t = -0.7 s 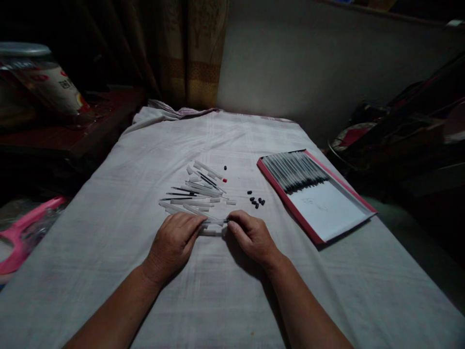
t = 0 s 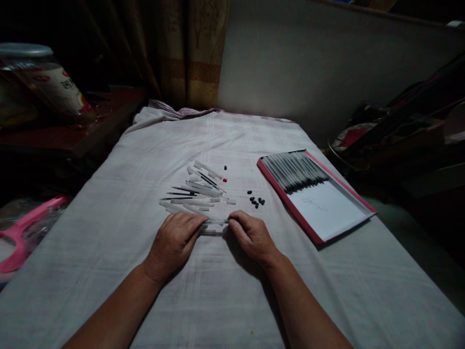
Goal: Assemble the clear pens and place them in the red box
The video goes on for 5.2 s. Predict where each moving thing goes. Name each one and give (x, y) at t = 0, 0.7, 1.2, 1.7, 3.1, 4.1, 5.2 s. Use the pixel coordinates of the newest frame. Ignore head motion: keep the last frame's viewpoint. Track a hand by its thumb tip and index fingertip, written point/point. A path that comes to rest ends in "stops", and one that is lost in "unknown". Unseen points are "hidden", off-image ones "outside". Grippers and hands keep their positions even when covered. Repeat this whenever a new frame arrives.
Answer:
clear pen: (214, 221) (213, 222) (232, 204) (237, 198) (218, 221) (303, 166) hidden
clear pen cap: (215, 200) (215, 200) (209, 201) (205, 198) (206, 219) hidden hidden
left hand: (202, 228)/(206, 219) (203, 226)/(204, 222) (207, 209)/(204, 209) (205, 202)/(205, 194) (207, 218)/(202, 216) (205, 212)/(201, 206) (192, 206)/(193, 202)
right hand: (232, 222)/(227, 225) (229, 226)/(224, 223) (248, 211)/(245, 214) (251, 207)/(247, 204) (233, 223)/(224, 224) (304, 166)/(304, 167) (221, 178)/(221, 177)

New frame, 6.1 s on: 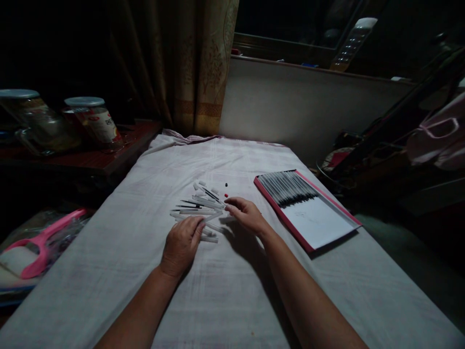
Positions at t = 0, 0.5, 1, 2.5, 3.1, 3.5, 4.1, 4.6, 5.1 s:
clear pen barrel: (211, 216) (207, 213) (205, 214) (217, 217) (221, 223) (224, 222) stops
black ink refill: (212, 198) (220, 199) (239, 211) hidden hidden hidden hidden hidden hidden
black pen end plug: hidden hidden hidden (262, 216) (242, 219) (243, 220) (237, 226) stops
left hand: (203, 224)/(205, 220) (198, 221)/(202, 215) (196, 220)/(200, 215) (205, 225)/(210, 218) (209, 229)/(215, 222) (210, 230)/(216, 222) stops
right hand: (226, 208)/(222, 205) (234, 202)/(233, 202) (262, 212)/(260, 211) (263, 218)/(259, 211) (246, 220)/(241, 217) (246, 221)/(239, 220) (237, 227)/(236, 225) (238, 226)/(237, 235) (239, 228)/(236, 234)

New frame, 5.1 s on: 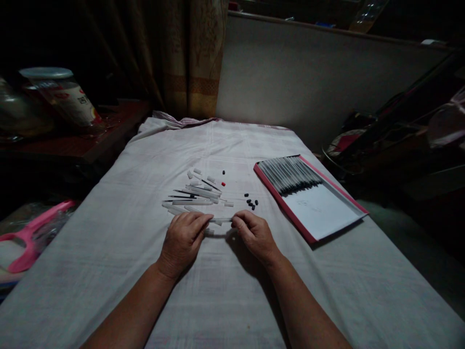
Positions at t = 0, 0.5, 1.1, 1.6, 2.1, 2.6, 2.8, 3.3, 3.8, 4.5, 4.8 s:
clear pen barrel: (217, 220) (217, 219) (218, 219) (217, 219) (219, 221) (222, 220) (225, 219) (261, 201) (242, 210) (231, 222) (232, 223)
clear pen cap: (229, 204) (229, 204) (229, 204) (229, 204) (229, 204) (229, 204) (229, 204) (222, 202) (215, 200) (211, 213) (210, 213)
left hand: (205, 225)/(212, 217) (206, 225)/(212, 217) (206, 225)/(212, 217) (206, 225)/(212, 217) (207, 225)/(213, 219) (210, 227)/(216, 219) (213, 226)/(220, 219) (230, 206)/(230, 205) (213, 205)/(215, 200) (211, 215)/(207, 209) (211, 215)/(206, 210)
right hand: (235, 219)/(232, 225) (233, 223)/(230, 217) (233, 223)/(231, 220) (234, 223)/(231, 223) (234, 222)/(233, 228) (235, 216)/(236, 226) (236, 219)/(231, 222) (274, 211)/(269, 215) (257, 224)/(253, 226) (250, 232)/(246, 233) (250, 233)/(247, 234)

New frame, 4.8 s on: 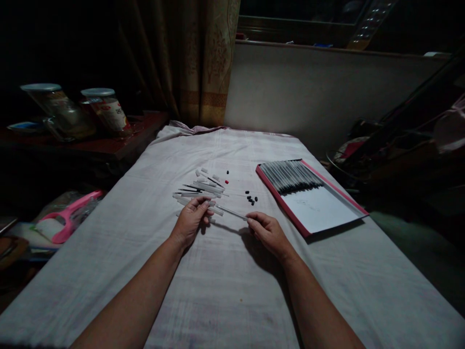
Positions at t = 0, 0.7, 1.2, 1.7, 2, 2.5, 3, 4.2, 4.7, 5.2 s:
clear pen barrel: (231, 212) (229, 217) (229, 211) (308, 167) (306, 171) hidden hidden hidden hidden hidden
clear pen cap: (212, 203) (217, 213) (216, 208) hidden hidden hidden hidden hidden hidden hidden
black ink refill: (215, 182) (215, 182) (215, 182) (215, 182) (215, 182) (215, 182) (213, 182) (212, 199) (247, 192) (251, 192)
left hand: (213, 202)/(209, 201) (223, 214)/(218, 213) (223, 209)/(218, 203) (212, 201)/(213, 199) (210, 201)/(212, 200) (210, 199)/(213, 198) (205, 195)/(210, 196) (205, 196)/(208, 201) (202, 184)/(204, 188) (201, 182)/(204, 185)
right hand: (246, 221)/(244, 223) (241, 223)/(237, 226) (243, 214)/(239, 220) (309, 171)/(311, 173) (303, 173)/(306, 173) (279, 164)/(275, 163) (223, 185)/(222, 187) (210, 208)/(204, 209) (239, 199)/(243, 200) (244, 194)/(246, 196)

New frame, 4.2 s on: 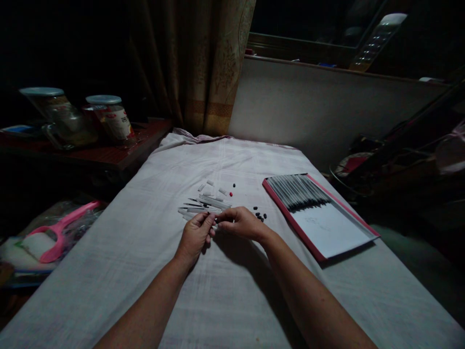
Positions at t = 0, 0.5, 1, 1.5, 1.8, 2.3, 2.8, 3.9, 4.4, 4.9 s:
black ink refill: (224, 218) (261, 211) (265, 211) (267, 209) (262, 211) hidden hidden hidden hidden hidden
clear pen barrel: (212, 199) (217, 199) (218, 196) (225, 218) (222, 221) (205, 212) (217, 220) (228, 229) stops
black pen end plug: hidden hidden hidden hidden hidden hidden (267, 220) (241, 230) stops
left hand: (217, 215)/(217, 218) (209, 198)/(212, 202) (209, 195)/(212, 199) (213, 225)/(216, 220) (211, 228)/(215, 223) (205, 224)/(203, 219) (206, 228)/(209, 222) (212, 237)/(219, 229) stops
right hand: (220, 226)/(214, 227) (252, 218)/(254, 218) (256, 212)/(257, 214) (255, 209)/(256, 209) (249, 214)/(247, 214) (261, 217)/(254, 212) (267, 218)/(266, 218) (243, 232)/(239, 232) (243, 234)/(240, 233) (244, 233)/(241, 236)

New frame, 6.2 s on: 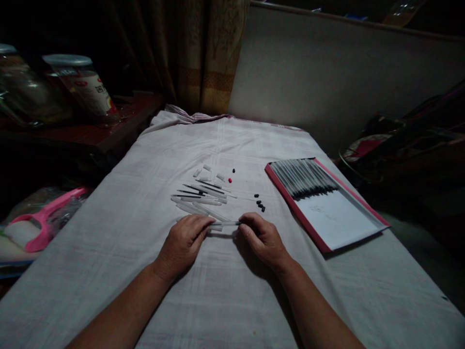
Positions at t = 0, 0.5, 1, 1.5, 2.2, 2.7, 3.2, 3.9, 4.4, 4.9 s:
clear pen barrel: (225, 223) (225, 224) (223, 220) (206, 217) (204, 211) (207, 213) (215, 221) (219, 227) (238, 211) (317, 156)
clear pen cap: hidden hidden hidden hidden (227, 199) (231, 209) (230, 219) (227, 227) (255, 206) (326, 136)
left hand: (209, 228)/(215, 221) (208, 228)/(215, 222) (205, 224)/(211, 215) (196, 211)/(201, 211) (201, 218)/(203, 213) (201, 221)/(205, 214) (206, 226)/(209, 220) (211, 233)/(216, 228) (210, 223)/(212, 217) (207, 218)/(208, 209)
right hand: (242, 226)/(238, 224) (242, 225)/(239, 231) (243, 222)/(244, 235) (223, 229)/(219, 233) (229, 202)/(228, 199) (236, 213)/(232, 209) (234, 222)/(228, 219) (231, 228)/(224, 226) (252, 209)/(249, 204) (313, 160)/(305, 158)

